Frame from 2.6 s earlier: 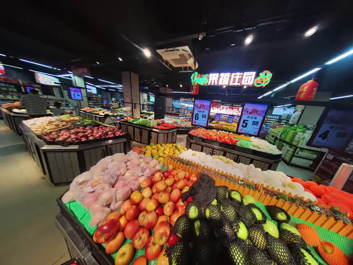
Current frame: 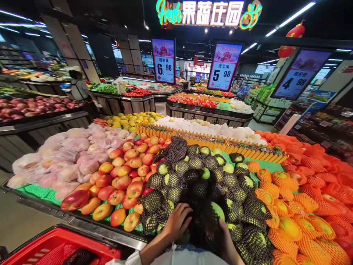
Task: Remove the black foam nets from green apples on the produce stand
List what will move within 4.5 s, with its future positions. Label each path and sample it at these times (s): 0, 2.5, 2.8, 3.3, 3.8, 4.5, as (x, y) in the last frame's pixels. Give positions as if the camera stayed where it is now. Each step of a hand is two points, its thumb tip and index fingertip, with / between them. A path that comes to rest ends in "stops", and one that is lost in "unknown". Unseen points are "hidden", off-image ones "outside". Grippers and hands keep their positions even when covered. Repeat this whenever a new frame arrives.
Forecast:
green apple: (217, 152) (223, 140) (230, 167) (190, 220) (187, 218) (187, 215)
black foam net: hidden hidden hidden hidden (172, 170) (184, 163)
right hand: (219, 217)/(207, 216) (220, 144)/(227, 138) (235, 161)/(226, 162) (190, 233)/(188, 210) (183, 232)/(185, 208) (184, 233)/(189, 202)

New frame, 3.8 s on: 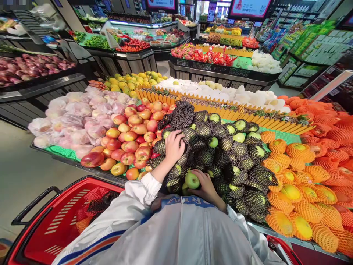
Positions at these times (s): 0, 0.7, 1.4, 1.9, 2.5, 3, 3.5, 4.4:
black foam net: (178, 138) (190, 131) (201, 179) (199, 190) (192, 182) (193, 181) stops
left hand: (182, 142)/(185, 138) (186, 148)/(186, 142) (188, 173)/(186, 169) unknown
right hand: (189, 189)/(191, 171) (190, 189)/(195, 166) (209, 181)/(208, 177) (223, 179)/(204, 181) (205, 179)/(204, 181) (204, 174)/(205, 174) (203, 181)/(203, 170) (195, 186)/(193, 170)

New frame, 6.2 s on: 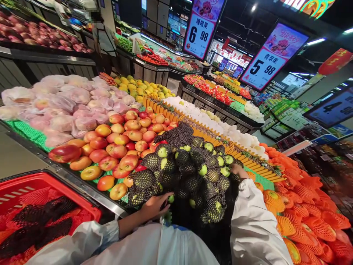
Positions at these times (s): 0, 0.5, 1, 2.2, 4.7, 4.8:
green apple: (232, 173) (239, 176) (239, 174) (172, 208) (174, 204) (173, 205)
left hand: (168, 205)/(174, 195) (168, 205)/(174, 195) (169, 203)/(174, 194) (169, 219)/(176, 194) (163, 205)/(174, 194) (163, 206)/(174, 194)
right hand: (229, 157)/(230, 160) (220, 171)/(228, 171) (224, 171)/(229, 170) (176, 215)/(177, 192) (224, 157)/(228, 153) (226, 157)/(230, 153)

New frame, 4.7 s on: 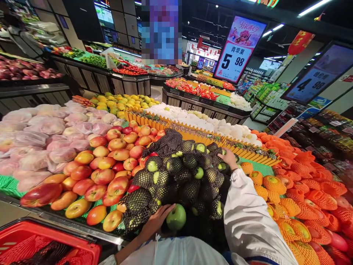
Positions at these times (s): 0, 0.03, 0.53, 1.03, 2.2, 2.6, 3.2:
green apple: (176, 216) (176, 217) (177, 221) (175, 221) hidden (163, 233) (164, 236)
black foam net: (219, 153) (220, 154) (230, 193) (191, 239) (197, 229) (198, 227) (199, 239)
left hand: (165, 221)/(175, 206) (166, 222)/(175, 206) (177, 226)/(179, 204) (183, 248)/(188, 215) unknown
right hand: (218, 154)/(221, 149) (219, 154)/(223, 148) (229, 184)/(227, 181) (191, 240)/(190, 221) (198, 228)/(204, 211) (212, 223)/(210, 217) (211, 237)/(207, 222)

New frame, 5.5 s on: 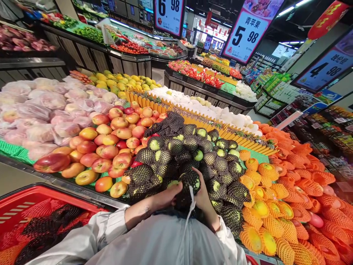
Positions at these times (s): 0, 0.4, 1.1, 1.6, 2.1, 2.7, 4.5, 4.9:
green apple: (190, 181) (220, 158) (219, 142) (222, 143) stops
black foam net: (190, 180) (220, 158) (219, 142) (222, 143) stops
black foam net: hidden hidden (173, 123) (172, 123) (193, 122) (188, 205) (179, 199) (185, 215)
left hand: (185, 184)/(195, 191) (184, 185)/(184, 187) (172, 174)/(174, 178) (175, 173)/(177, 178) (163, 171)/(167, 175) (189, 198)/(189, 193) (178, 200)/(178, 198) (186, 211)/(191, 208)
right hand: (181, 200)/(193, 169) (219, 163)/(217, 156) (210, 143)/(212, 140) (174, 133)/(172, 132) (197, 129)/(198, 129) (190, 210)/(189, 200) (198, 194)/(201, 191) (206, 197)/(199, 195)

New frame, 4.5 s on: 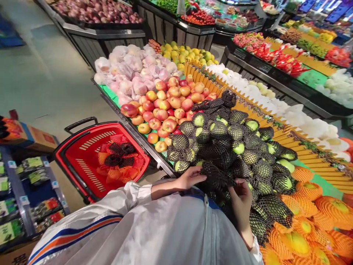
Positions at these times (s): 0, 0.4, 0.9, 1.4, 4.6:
green apple: (200, 165) (200, 165) (200, 165) (200, 165) (212, 176)
black foam net: (216, 179) (221, 196) (217, 194) (209, 182) (213, 175)
left hand: (209, 179)/(208, 178) (216, 192)/(217, 193) (212, 190)/(209, 189) (208, 182)/(212, 174) (211, 170)/(215, 165)
right hand: (228, 184)/(233, 184) (239, 192)/(230, 186) (221, 186)/(220, 189) (230, 184)/(210, 186) unknown

